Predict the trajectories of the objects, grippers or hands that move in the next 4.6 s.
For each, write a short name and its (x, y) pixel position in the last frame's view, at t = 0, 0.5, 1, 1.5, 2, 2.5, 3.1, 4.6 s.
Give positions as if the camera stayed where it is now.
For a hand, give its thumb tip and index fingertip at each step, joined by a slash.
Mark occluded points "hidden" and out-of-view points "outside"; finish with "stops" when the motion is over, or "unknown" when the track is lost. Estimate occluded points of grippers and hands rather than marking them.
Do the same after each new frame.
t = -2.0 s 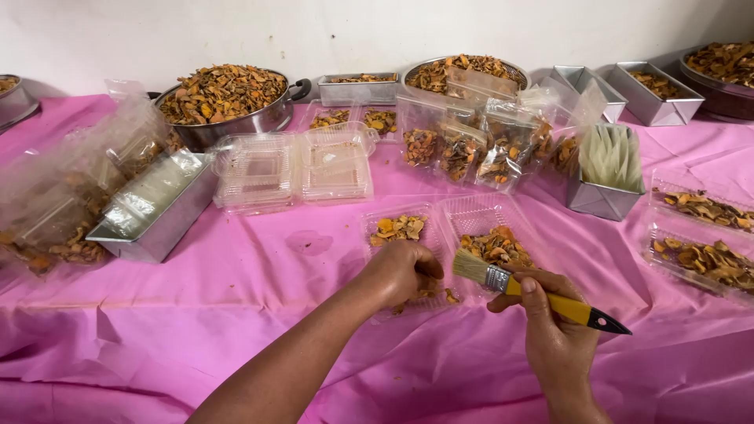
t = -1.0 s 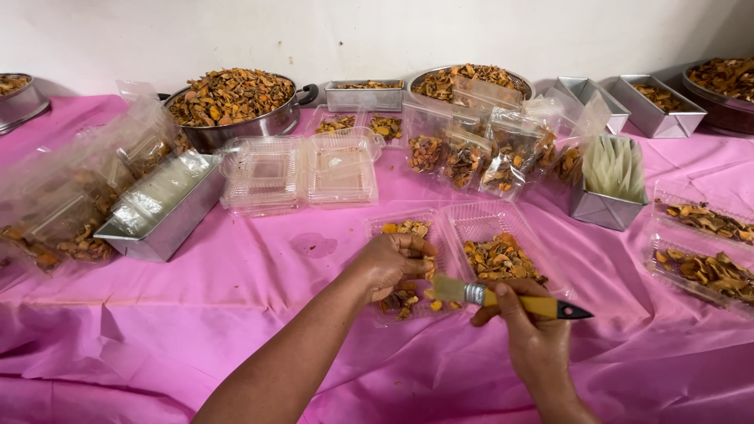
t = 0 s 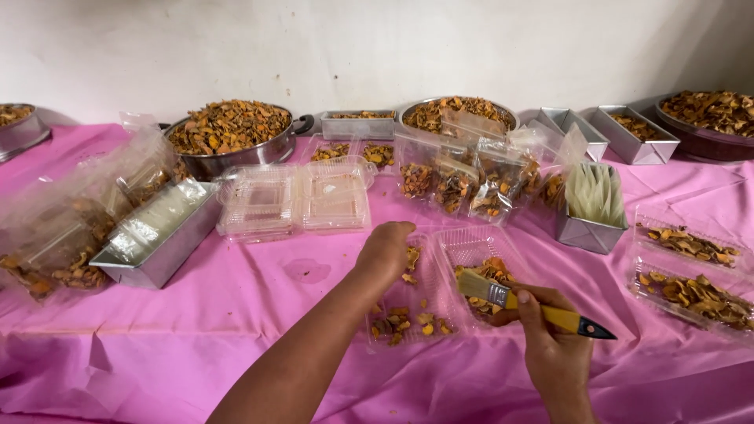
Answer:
yellow-handled paintbrush: (533, 307) (540, 316) (537, 319) (539, 321) (541, 323) (542, 324) (546, 328) (541, 331)
left hand: (387, 256)/(413, 224) (417, 299)/(419, 317) (391, 315)/(404, 321) (394, 317)/(402, 315) (391, 320)/(398, 315) (409, 295)/(414, 309) (414, 307)/(415, 315) (437, 326)/(430, 333)
right hand: (522, 295)/(511, 289) (529, 305)/(518, 299) (525, 306)/(511, 298) (529, 309)/(514, 302) (531, 310)/(517, 304) (531, 311)/(517, 304) (536, 316)/(521, 307) (531, 319)/(514, 309)

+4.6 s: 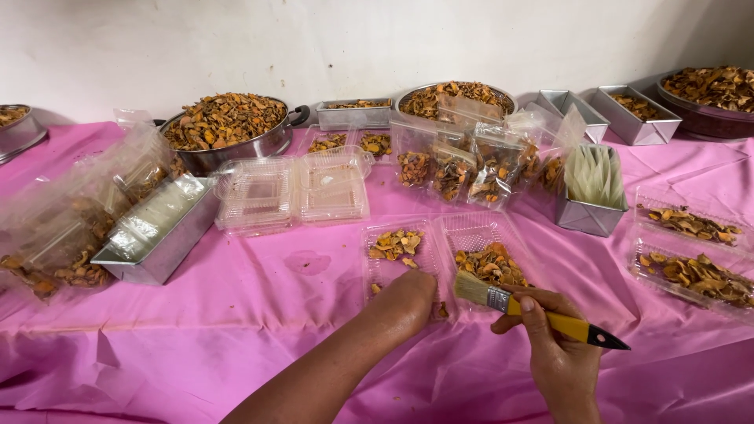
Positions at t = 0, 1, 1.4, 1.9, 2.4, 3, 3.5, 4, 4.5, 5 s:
yellow-handled paintbrush: (537, 313) (501, 283) (509, 287) (524, 302) (522, 309) (509, 301) (493, 290) (532, 295) (541, 298) (548, 301)
left hand: (436, 313)/(429, 319) (416, 288)/(424, 276) (396, 239)/(407, 229) (390, 240)/(386, 249) (387, 307)/(393, 312) (408, 295)/(418, 295) (419, 281)/(422, 273) (385, 236)/(398, 240) (427, 291)/(438, 297) (434, 310)/(452, 315)
right hand: (528, 302)/(511, 292) (491, 273)/(481, 271) (498, 278)/(490, 272) (514, 292)/(502, 284) (512, 299)/(499, 289) (499, 293)/(489, 284) (486, 281)/(478, 277) (525, 282)/(514, 281) (535, 286)/(523, 282) (542, 286)/(528, 281)

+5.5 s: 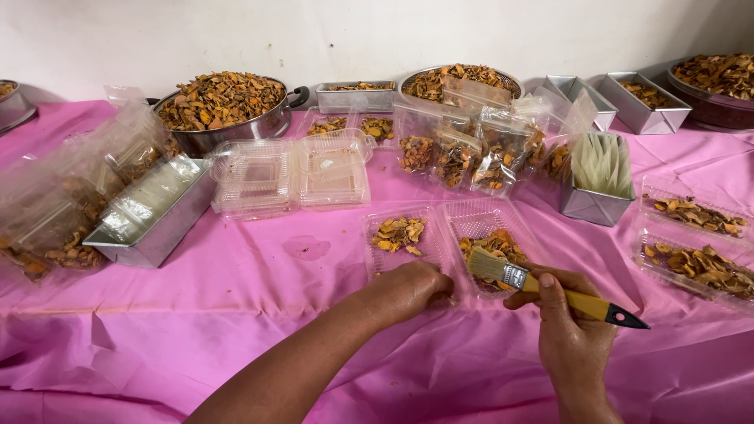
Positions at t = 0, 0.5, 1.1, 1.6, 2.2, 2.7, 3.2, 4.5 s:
yellow-handled paintbrush: (554, 291) (515, 296) (536, 284) (533, 290) (544, 292) (544, 292) (540, 294) (527, 287)
left hand: (430, 302)/(432, 308) (438, 252)/(440, 249) (392, 230)/(396, 239) (395, 293)/(394, 295) (380, 279)/(387, 280) (364, 277)/(379, 284) (390, 288)/(397, 293) (405, 216)/(398, 220)
right hand: (547, 276)/(533, 273) (509, 286)/(494, 283) (530, 271)/(518, 266) (525, 277)/(514, 273) (536, 278)/(522, 274) (535, 277)/(522, 274) (533, 281)/(520, 278) (519, 276)/(509, 269)

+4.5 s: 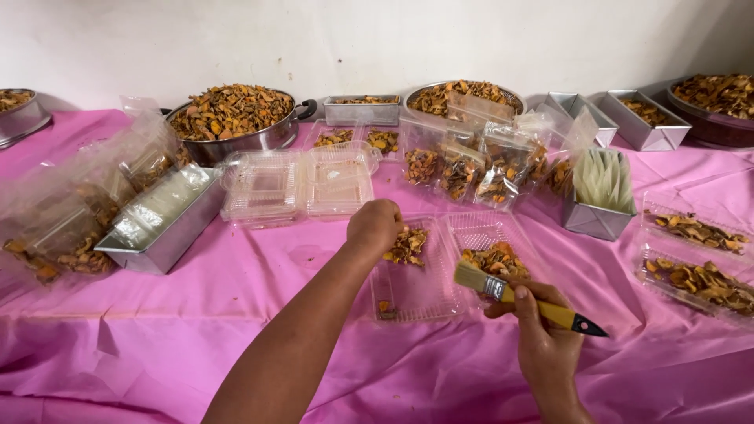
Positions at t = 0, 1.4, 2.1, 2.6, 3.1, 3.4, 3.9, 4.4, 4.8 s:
yellow-handled paintbrush: (528, 300) (540, 314) (537, 305) (512, 314) (499, 319) (466, 319) (524, 304) (512, 249) (508, 255)
clear clamshell container with dried slices: (450, 265) (450, 265) (450, 265) (450, 265) (444, 266) (444, 266) (461, 276) (450, 262) (437, 275)
left hand: (408, 229)/(400, 232) (364, 296)/(378, 301) (405, 287)/(412, 289) (406, 230)/(406, 231) (368, 240)/(388, 214) (352, 245)/(365, 235) (370, 319)/(367, 323) (413, 334)/(431, 307) (470, 363)/(477, 356)
right hand: (520, 290)/(510, 283) (530, 303)/(516, 297) (528, 296)/(514, 283) (499, 303)/(485, 294) (481, 317)/(476, 305) (449, 319)/(444, 310) (509, 298)/(501, 297) (495, 250)/(492, 251) (498, 258)/(492, 256)

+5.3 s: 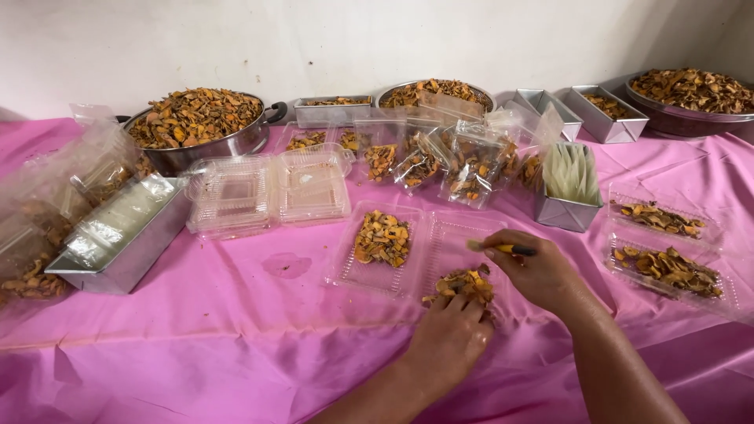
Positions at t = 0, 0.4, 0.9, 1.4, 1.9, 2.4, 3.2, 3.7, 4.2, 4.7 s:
yellow-handled paintbrush: (500, 247) (516, 251) (530, 263) (539, 265) stops
small clear plastic bag: hidden hidden hidden (577, 174) (574, 197) (494, 349) (500, 375) (476, 361) (405, 325) (403, 249)
left hand: (484, 332)/(486, 325) (483, 336)/(480, 339) (485, 318)/(493, 320) (473, 391)/(460, 368) (461, 354)/(445, 301) (495, 356)/(500, 315) (484, 369)/(489, 329) (454, 358)/(458, 323) (458, 347)/(408, 282) (437, 269)/(420, 221)
right hand: (487, 254)/(481, 247) (498, 258)/(493, 259) (546, 272)/(518, 246) (587, 195)/(582, 186) (646, 242)/(631, 210) (518, 369)/(505, 342) (490, 369)/(481, 335) (482, 370)/(472, 359) (499, 274)/(490, 258) (469, 264)/(458, 250)

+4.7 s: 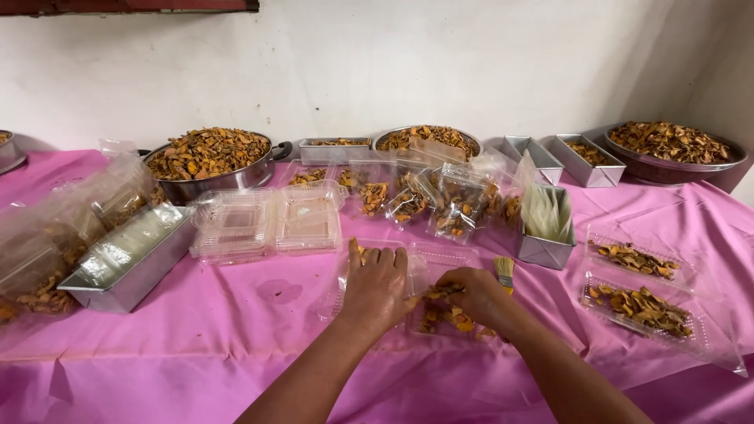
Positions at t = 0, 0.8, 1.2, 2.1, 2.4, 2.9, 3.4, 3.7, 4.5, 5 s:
small clear plastic bag: (383, 280) (410, 266) (421, 245) (402, 226) (374, 262) (397, 265) (409, 267) (421, 251) (384, 225) (378, 262)
left hand: (414, 301)/(400, 255) (441, 291)/(418, 249) (446, 268)/(415, 232) (423, 253)/(393, 212) (403, 286)/(385, 247) (411, 284)/(408, 246) (426, 293)/(419, 251) (436, 281)/(411, 237) (394, 228)/(390, 209) (411, 288)/(391, 242)
right hand: (450, 298)/(440, 285) (443, 259)/(437, 244) (439, 227)/(429, 210) (449, 265)/(436, 251) (437, 301)/(429, 288) (435, 267)/(430, 251) (437, 263)/(439, 247) (451, 235)/(444, 220) (466, 232)/(455, 202) (434, 298)/(425, 285)

